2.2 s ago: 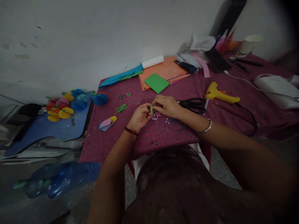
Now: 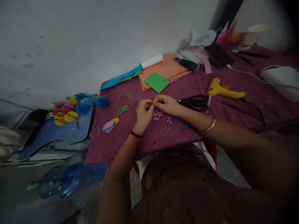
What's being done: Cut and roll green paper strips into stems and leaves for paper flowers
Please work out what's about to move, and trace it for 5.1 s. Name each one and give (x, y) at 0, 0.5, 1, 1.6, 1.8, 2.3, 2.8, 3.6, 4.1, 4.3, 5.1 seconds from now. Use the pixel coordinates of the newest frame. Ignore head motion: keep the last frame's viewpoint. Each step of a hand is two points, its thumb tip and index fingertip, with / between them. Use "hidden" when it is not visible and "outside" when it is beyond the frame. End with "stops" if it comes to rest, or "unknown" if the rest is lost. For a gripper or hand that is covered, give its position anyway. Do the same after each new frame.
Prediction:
white plastic floss pick: hidden hidden hidden hidden hidden (155, 99) (161, 96) (160, 105) (157, 108) (154, 105) hidden
right hand: (156, 105)/(155, 105) (157, 105)/(153, 107) (156, 105)/(153, 107) (157, 105)/(153, 107) (157, 105)/(154, 106) (155, 97)/(157, 98) (154, 102)/(157, 102) (156, 106)/(154, 108) (153, 102)/(155, 106) (153, 106)/(155, 106) (157, 104)/(153, 106)

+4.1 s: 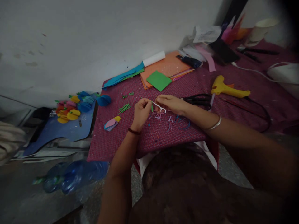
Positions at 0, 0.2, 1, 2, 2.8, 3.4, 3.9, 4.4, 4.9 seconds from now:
left hand: (152, 102)/(152, 105) (154, 103)/(153, 105) (156, 103)/(153, 108) (156, 107)/(154, 110) (151, 102)/(151, 106) (154, 102)/(151, 108) stops
right hand: (155, 101)/(156, 105) (154, 105)/(157, 104) (159, 103)/(154, 105) (159, 105)/(157, 106) (156, 104)/(157, 104) (158, 103)/(152, 103) (157, 105)/(153, 105) (158, 105)/(155, 107) (156, 104)/(152, 100)

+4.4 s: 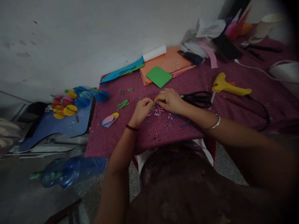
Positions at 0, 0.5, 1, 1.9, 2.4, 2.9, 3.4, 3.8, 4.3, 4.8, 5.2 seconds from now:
green paper strip: (154, 105) (153, 103) (151, 101) (152, 104) (150, 100) (152, 104) (155, 100) (156, 110) (157, 101) (150, 101) (164, 112)
white plastic floss pick: hidden hidden (159, 92) (159, 103) (154, 98) (156, 98) (157, 98) (159, 103) (160, 96) (155, 97) (162, 100)
left hand: (153, 103)/(153, 106) (153, 102)/(152, 105) (150, 98)/(151, 102) (154, 101)/(151, 105) (149, 97)/(150, 101) (153, 100)/(152, 106) (152, 100)/(151, 105) (157, 106)/(154, 110) (154, 101)/(154, 104) (150, 97)/(148, 103) (162, 111)/(159, 114)
right hand: (158, 102)/(155, 104) (156, 100)/(152, 96) (156, 93)/(156, 95) (155, 103)/(153, 103) (154, 100)/(155, 104) (157, 104)/(158, 106) (159, 94)/(158, 94) (158, 97)/(158, 99) (156, 92)/(160, 97) (156, 98)/(155, 97) (156, 100)/(157, 99)

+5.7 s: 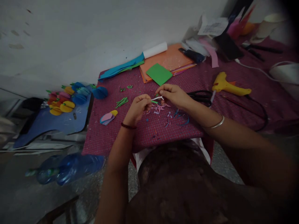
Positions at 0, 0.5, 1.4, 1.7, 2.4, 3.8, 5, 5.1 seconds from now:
left hand: (151, 101)/(150, 105) (155, 99)/(154, 103) (154, 98)/(150, 101) (155, 100)/(149, 103) (155, 101)/(155, 98) (151, 98)/(151, 99) stops
right hand: (158, 93)/(157, 94) (154, 105)/(159, 105) (157, 91)/(159, 93) (156, 93)/(157, 94) (158, 93)/(158, 96) (157, 99)/(158, 102) stops

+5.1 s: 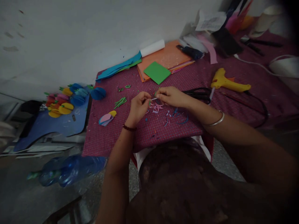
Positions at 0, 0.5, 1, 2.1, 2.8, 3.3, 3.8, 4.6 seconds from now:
left hand: (150, 101)/(150, 100) (153, 103)/(152, 103) (149, 98)/(150, 98) (151, 99)/(148, 96) (151, 97)/(148, 96) (153, 98)/(151, 99) (148, 97)/(147, 98) (146, 94)/(144, 97)
right hand: (156, 97)/(157, 100) (156, 100)/(156, 102) (153, 99)/(156, 104) (155, 105)/(152, 103) (156, 90)/(158, 95) (157, 98)/(154, 101) (157, 89)/(155, 98) (155, 98)/(154, 99)

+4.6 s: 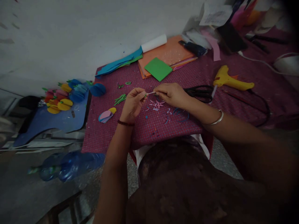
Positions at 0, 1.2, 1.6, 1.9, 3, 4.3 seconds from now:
left hand: (147, 91)/(144, 93) (152, 94)/(150, 98) (152, 93)/(150, 103) (152, 93)/(150, 103) (147, 88)/(152, 90) (152, 94)/(154, 96)

